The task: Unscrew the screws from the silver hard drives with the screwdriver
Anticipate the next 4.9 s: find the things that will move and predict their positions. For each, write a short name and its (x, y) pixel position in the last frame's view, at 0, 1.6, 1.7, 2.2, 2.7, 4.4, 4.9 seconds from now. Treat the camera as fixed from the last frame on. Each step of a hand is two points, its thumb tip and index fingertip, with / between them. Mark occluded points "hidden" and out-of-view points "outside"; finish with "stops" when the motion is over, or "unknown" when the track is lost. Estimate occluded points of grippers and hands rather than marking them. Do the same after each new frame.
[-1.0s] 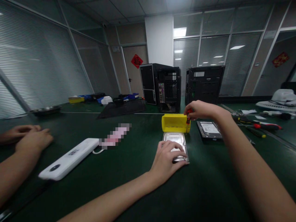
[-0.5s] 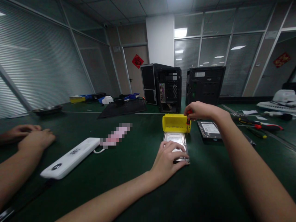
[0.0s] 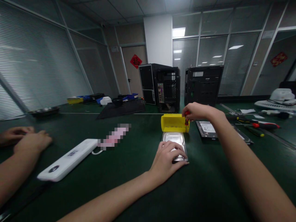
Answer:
red and black screwdriver: (187, 121) hidden (199, 136) (201, 136) hidden hidden (201, 132)

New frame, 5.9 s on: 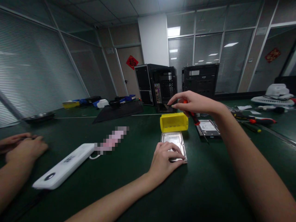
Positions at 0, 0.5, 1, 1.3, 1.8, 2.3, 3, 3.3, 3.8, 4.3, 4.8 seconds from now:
red and black screwdriver: (196, 121) (197, 122) (196, 124) (196, 124) (196, 125) stops
right hand: (175, 108)/(169, 107) (175, 110)/(169, 109) (174, 112)/(168, 112) (173, 112)/(167, 112) (173, 113)/(167, 114) (172, 113)/(166, 114) (172, 114)/(166, 115) (171, 114)/(166, 114) (171, 116)/(166, 116) stops

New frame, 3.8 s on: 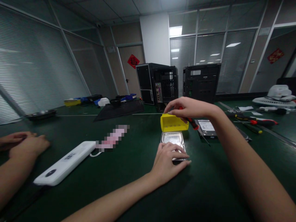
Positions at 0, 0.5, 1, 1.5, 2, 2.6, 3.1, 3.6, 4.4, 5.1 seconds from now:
red and black screwdriver: (195, 126) (195, 127) (196, 126) (196, 127) (196, 127) (180, 124) (176, 128) (175, 128) (176, 132) (181, 135)
left hand: (189, 162)/(191, 159) (187, 158)/(190, 158) (186, 158)/(188, 159) (187, 158)/(188, 158) (183, 154)/(185, 153) (182, 154)/(179, 145) (184, 154)/(180, 143) (184, 153)/(180, 143) (186, 156)/(182, 144) (190, 162)/(185, 143)
right hand: (172, 115)/(166, 115) (171, 116)/(166, 117) (171, 116)/(165, 117) (172, 116)/(166, 117) (172, 117)/(165, 118) (170, 105)/(155, 98) (164, 113)/(149, 108) (163, 113)/(149, 109) (174, 128)/(160, 122) (179, 133)/(167, 129)

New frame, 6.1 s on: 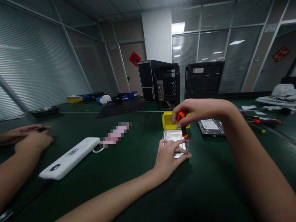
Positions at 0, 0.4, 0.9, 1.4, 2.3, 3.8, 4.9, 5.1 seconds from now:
left hand: (191, 156)/(188, 142) (191, 160)/(188, 142) (190, 160)/(189, 142) (191, 160)/(189, 143) (191, 160)/(190, 143) (190, 160)/(189, 143) (190, 160)/(184, 136) (190, 160)/(185, 137)
right hand: (181, 129)/(175, 126) (181, 130)/(177, 128) (182, 131)/(177, 128) (182, 131)/(177, 128) (182, 130)/(178, 128) (191, 131)/(186, 130) (184, 133)/(176, 127) (176, 125)/(176, 127)

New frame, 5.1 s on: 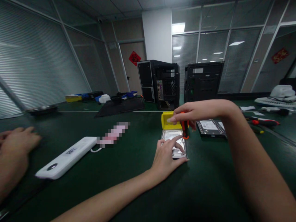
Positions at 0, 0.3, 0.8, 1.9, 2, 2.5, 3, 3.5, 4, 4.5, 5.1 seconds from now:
red and black screwdriver: (185, 133) (184, 132) (185, 132) (185, 132) (185, 132) (185, 132) (187, 131) (188, 129) (191, 129) (192, 129) (189, 131)
left hand: (188, 161)/(183, 137) (188, 161)/(183, 137) (188, 160)/(184, 137) (188, 160)/(185, 138) (188, 160)/(185, 138) (187, 160)/(185, 138) (189, 159)/(187, 142) (192, 156)/(187, 141) stops
right hand: (174, 125)/(175, 127) (174, 119)/(171, 123) (173, 126)/(174, 127) (172, 118)/(181, 126) (171, 119)/(182, 127) (172, 118)/(178, 125) (179, 125)/(182, 123) (183, 124)/(186, 121) (189, 122)/(190, 121) (189, 123)/(189, 122) (189, 125)/(186, 124)

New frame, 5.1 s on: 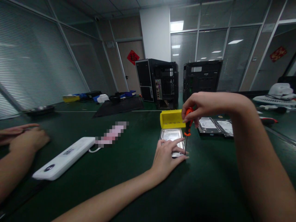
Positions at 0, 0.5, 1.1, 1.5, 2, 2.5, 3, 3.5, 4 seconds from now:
left hand: (189, 157)/(186, 138) (188, 157)/(186, 138) (188, 159)/(186, 138) (188, 159)/(186, 139) (188, 159)/(186, 139) (188, 159)/(187, 139) (189, 158)/(187, 139) (188, 153)/(190, 149) (187, 152)/(190, 151)
right hand: (187, 124)/(185, 122) (186, 124)/(183, 123) (182, 125)/(183, 123) (181, 120)/(179, 123) (175, 120)/(183, 125) (175, 116)/(182, 123) (173, 113)/(183, 121) (175, 118)/(187, 125) (176, 117)/(178, 120)

